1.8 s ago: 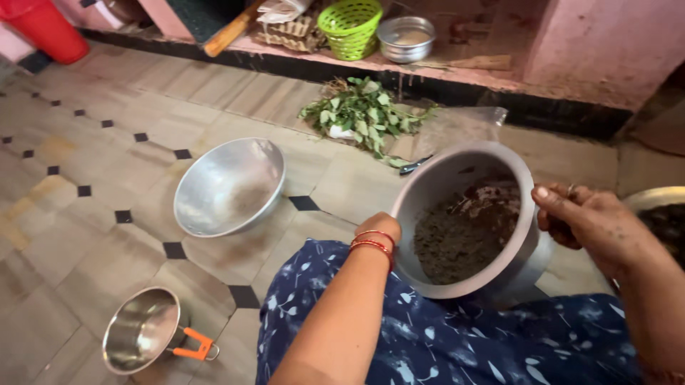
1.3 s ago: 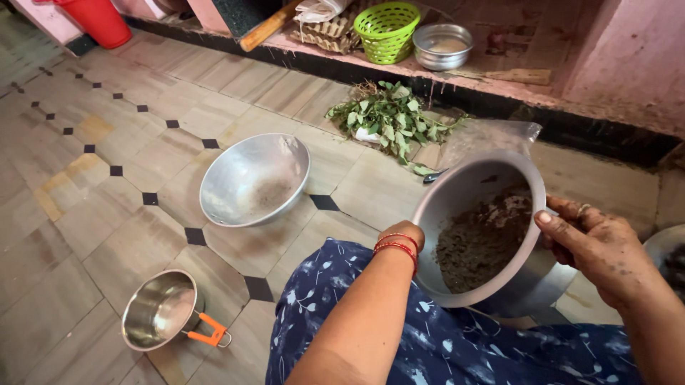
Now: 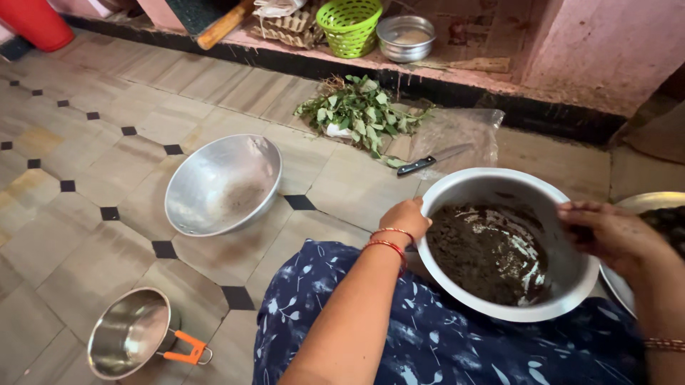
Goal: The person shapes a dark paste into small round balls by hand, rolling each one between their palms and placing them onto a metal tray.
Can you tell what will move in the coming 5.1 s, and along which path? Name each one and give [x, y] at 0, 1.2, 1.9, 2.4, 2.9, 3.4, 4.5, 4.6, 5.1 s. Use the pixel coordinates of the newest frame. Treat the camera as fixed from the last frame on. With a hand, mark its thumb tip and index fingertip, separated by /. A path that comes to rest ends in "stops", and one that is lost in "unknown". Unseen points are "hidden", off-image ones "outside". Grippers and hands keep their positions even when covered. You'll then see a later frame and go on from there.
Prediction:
dark paste ball: [580, 232] hidden [538, 234] [532, 227] [517, 223] [527, 234] [513, 232] [517, 237] [502, 230]
left hand: [427, 221]/[422, 207] [445, 210]/[439, 195] [447, 212]/[440, 200] stops
right hand: [570, 216]/[566, 216] [540, 192]/[537, 226] [536, 192]/[532, 227] [546, 193]/[519, 216] [523, 204]/[505, 215] [532, 189]/[524, 225] [521, 197]/[498, 224] [525, 199]/[506, 231] [505, 212]/[487, 219]

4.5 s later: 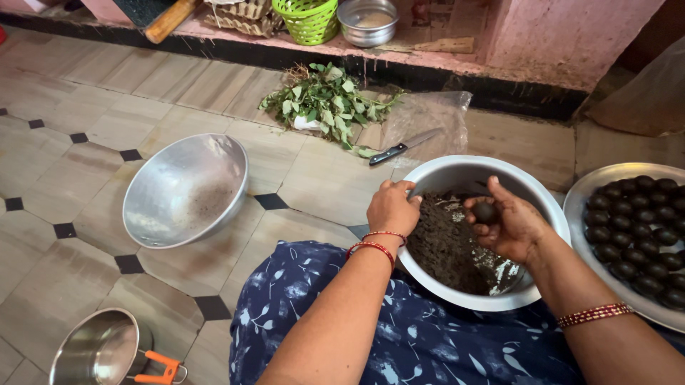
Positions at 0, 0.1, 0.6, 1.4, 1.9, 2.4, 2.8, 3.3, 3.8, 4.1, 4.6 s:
aluminium pot of dark paste: [481, 233] [481, 233] [481, 233] [477, 233] [477, 232] [488, 230] [488, 230] [488, 230] [488, 216] [484, 220] [481, 225]
dark paste ball: [485, 212] [489, 216] [474, 211] [479, 203] [585, 203] [615, 229] [609, 259] [528, 202] [511, 226] [488, 218] [492, 212]
left hand: [419, 199]/[412, 187] [419, 199]/[412, 187] [418, 199]/[413, 187] [417, 199]/[412, 186] [402, 188]/[397, 175] [304, 181]/[303, 156] [218, 185]/[223, 152] [363, 167]/[369, 143] [432, 188]/[426, 169] [443, 221]/[432, 204] [434, 298]/[419, 286]
right hand: [491, 176]/[470, 206] [495, 178]/[478, 212] [476, 193]/[460, 201] [491, 187]/[472, 199] [616, 173]/[582, 192] [678, 191]/[595, 213] [636, 197]/[608, 241] [540, 182]/[510, 195] [519, 188]/[508, 216] [493, 207]/[484, 205] [502, 203]/[491, 205]

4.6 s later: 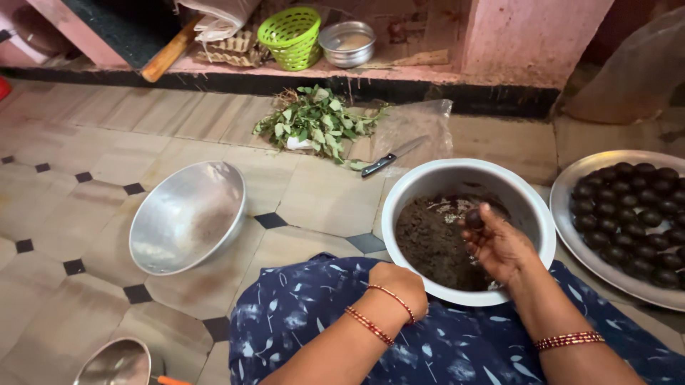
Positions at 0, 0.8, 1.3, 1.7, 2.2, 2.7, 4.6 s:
dark paste ball: [474, 219] [462, 234] [485, 239] [486, 241] [470, 235] [487, 243] [481, 242]
left hand: [424, 309]/[410, 298] [391, 213]/[383, 200] [388, 211]/[383, 208] stops
right hand: [483, 210]/[474, 212] [477, 219]/[460, 226] [492, 207]/[475, 231] [487, 208]/[487, 238] [476, 217]/[462, 226] [492, 208]/[482, 236] [492, 208]/[475, 235]

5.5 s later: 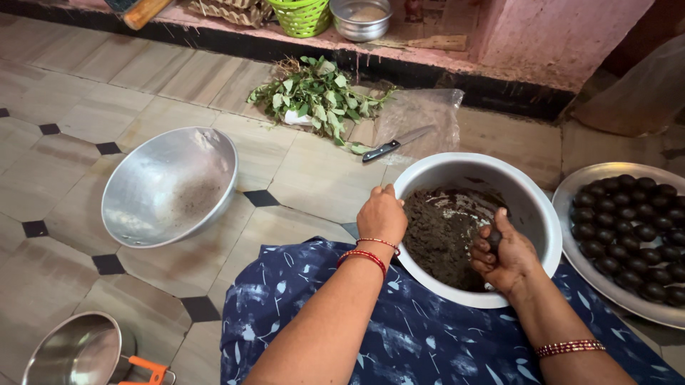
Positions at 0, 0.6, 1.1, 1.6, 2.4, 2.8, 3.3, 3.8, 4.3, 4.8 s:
dark paste ball: [495, 238] [483, 238] [475, 234] [495, 242] [492, 248] [477, 232] [488, 241] [493, 247] [483, 234] [485, 239]
right hand: [502, 204]/[487, 233] [486, 214]/[475, 227] [495, 214]/[472, 226] [504, 208]/[489, 234] [498, 209]/[488, 237] [488, 214]/[465, 222] [499, 205]/[488, 234] [494, 211]/[487, 239] [494, 207]/[468, 224] [500, 207]/[488, 232]

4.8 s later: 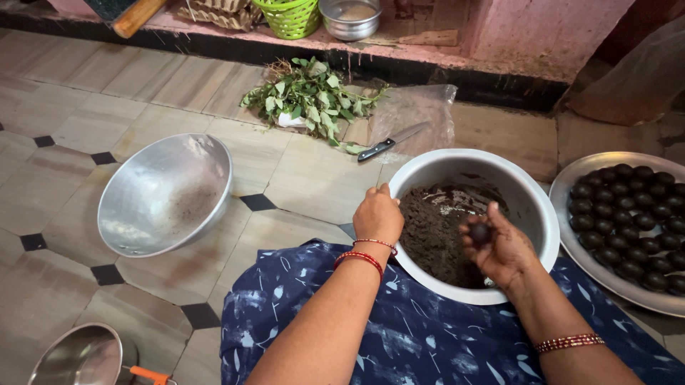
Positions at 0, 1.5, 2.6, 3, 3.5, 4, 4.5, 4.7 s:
right hand: [494, 199]/[483, 225] [494, 205]/[466, 222] [499, 199]/[474, 221] [497, 196]/[488, 226] [501, 203]/[482, 228] [490, 202]/[462, 218] [497, 200]/[482, 227] [494, 203]/[465, 215]

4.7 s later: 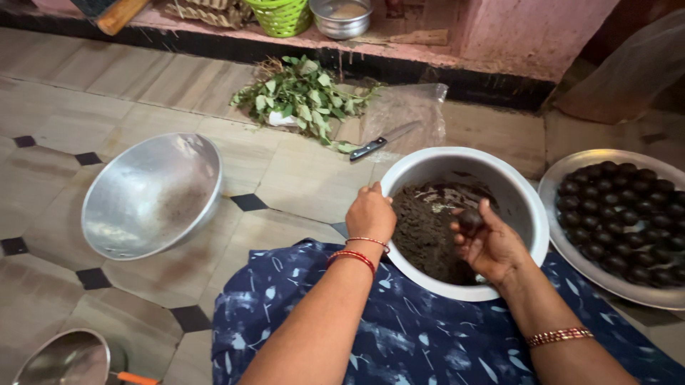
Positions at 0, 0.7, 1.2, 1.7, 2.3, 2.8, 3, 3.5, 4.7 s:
dark paste ball: [470, 219] [480, 219] [470, 219] [498, 230] [490, 230] [480, 216] [489, 227] [475, 213] [473, 222]
left hand: [388, 198]/[380, 190] [393, 194]/[378, 190] [395, 185]/[380, 178] [389, 191]/[388, 184] stops
right hand: [482, 200]/[455, 212] [497, 190]/[467, 207] [488, 202]/[474, 211] [510, 189]/[495, 221] [505, 196]/[482, 222] [487, 193]/[462, 210] [507, 194]/[480, 219] [483, 195]/[462, 205] [499, 187]/[471, 213]

